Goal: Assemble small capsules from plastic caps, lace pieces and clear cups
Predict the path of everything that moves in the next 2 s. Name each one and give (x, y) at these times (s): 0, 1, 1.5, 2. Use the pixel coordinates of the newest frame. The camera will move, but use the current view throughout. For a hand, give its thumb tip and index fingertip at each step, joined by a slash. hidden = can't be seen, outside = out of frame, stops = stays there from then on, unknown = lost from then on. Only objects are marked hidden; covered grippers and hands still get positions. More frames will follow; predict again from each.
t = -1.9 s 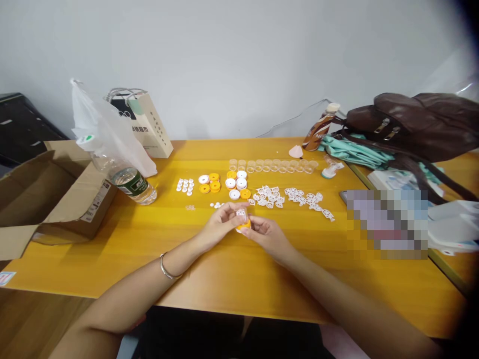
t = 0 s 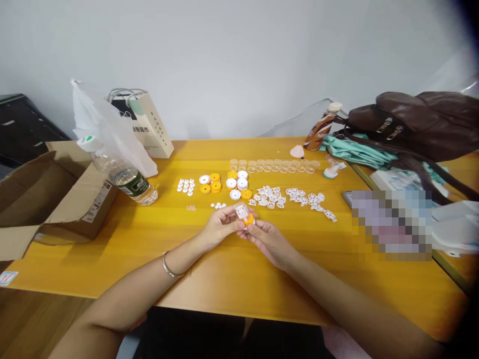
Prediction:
right hand: (248, 226)/(243, 229) (248, 222)/(243, 220) (256, 216)/(241, 224) (258, 213)/(246, 225)

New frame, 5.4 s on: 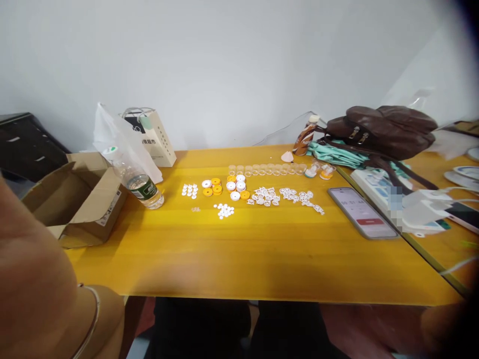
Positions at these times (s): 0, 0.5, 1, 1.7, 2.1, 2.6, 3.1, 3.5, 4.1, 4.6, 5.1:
orange plastic disc: (207, 192) (207, 192) (207, 192) (208, 191) (209, 189) (249, 223) stops

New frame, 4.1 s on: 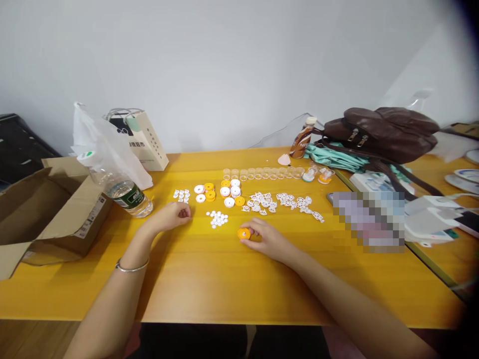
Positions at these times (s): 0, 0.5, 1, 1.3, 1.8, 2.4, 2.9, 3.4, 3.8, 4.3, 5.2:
left hand: (188, 219)/(189, 219) (228, 239)/(229, 240) (240, 233)/(240, 234) (240, 232)/(240, 234) (238, 234)/(240, 232) (238, 237)/(241, 232) (239, 231)/(242, 233) (241, 231)/(243, 233) (241, 233)/(243, 234) stops
right hand: (244, 240)/(242, 232) (243, 239)/(239, 230) (242, 239)/(240, 232) (242, 239)/(240, 233) (242, 240)/(239, 231) (247, 238)/(244, 222) (246, 238)/(242, 231) stops

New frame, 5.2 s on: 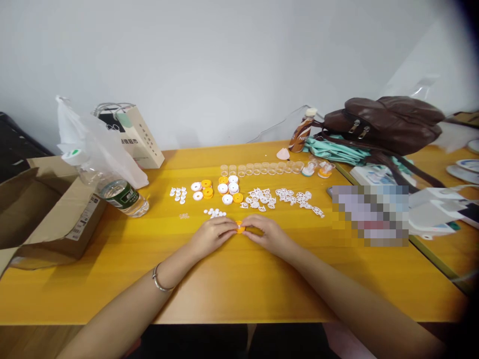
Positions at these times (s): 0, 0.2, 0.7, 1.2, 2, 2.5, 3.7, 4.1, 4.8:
left hand: (236, 232)/(241, 229) (236, 232)/(240, 230) (235, 233)/(240, 231) (236, 236)/(237, 233) (207, 209)/(209, 208) (203, 211)/(207, 214) (235, 233)/(239, 234) (211, 213)/(215, 212) (210, 214)/(212, 215)

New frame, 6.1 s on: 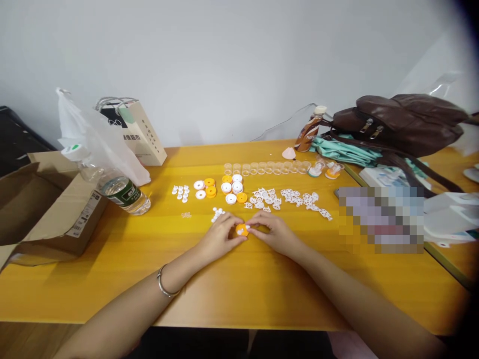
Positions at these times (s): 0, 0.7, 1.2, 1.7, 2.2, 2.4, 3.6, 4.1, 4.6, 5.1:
orange plastic disc: (242, 230) (243, 231) (243, 232) (243, 232) (244, 233) (243, 233) (245, 226) (248, 223) (250, 227) (250, 229)
orange plastic cap: (242, 197) (242, 197) (242, 197) (242, 197) (242, 197) (242, 197) (242, 197) (243, 198) (236, 205) (234, 218)
small white round piece: (239, 232) (241, 233) (241, 233) (241, 233) (242, 233) (241, 232) hidden (245, 224) (246, 227) (245, 229)
left hand: (246, 238)/(246, 228) (246, 238)/(249, 226) (245, 239)/(248, 226) (245, 238)/(247, 226) (245, 237)/(246, 232) (245, 238)/(248, 232) (241, 226)/(242, 219) (241, 200)/(243, 201) (233, 212)/(234, 212) (228, 219)/(234, 205)
right hand: (249, 228)/(245, 227) (248, 233)/(245, 231) (249, 234)/(246, 231) (251, 237)/(250, 240) (250, 239)/(248, 241) (248, 238)/(247, 237) (244, 235)/(245, 223) (248, 232)/(248, 219) (252, 239)/(251, 221) (251, 242)/(252, 223)

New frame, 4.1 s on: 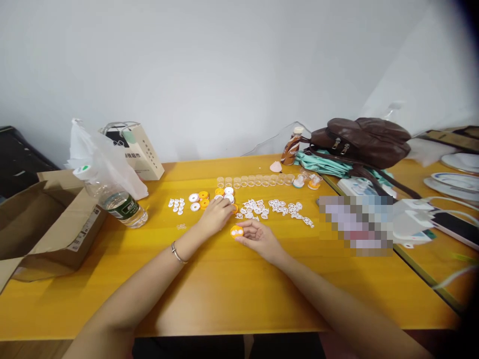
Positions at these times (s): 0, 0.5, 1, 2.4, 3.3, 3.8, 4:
orange plastic cap: (234, 208) (225, 214) (223, 226) (229, 232) (231, 238) (232, 241) (232, 242)
left hand: (232, 211)/(234, 211) (223, 221)/(223, 221) (218, 228)/(224, 215) (227, 238)/(231, 223) (230, 246)/(236, 231) stops
right hand: (236, 239)/(238, 228) (239, 245)/(239, 229) (239, 248)/(239, 231) (238, 244)/(237, 230) (236, 248)/(235, 237) (236, 249)/(234, 240) (237, 250)/(235, 241)

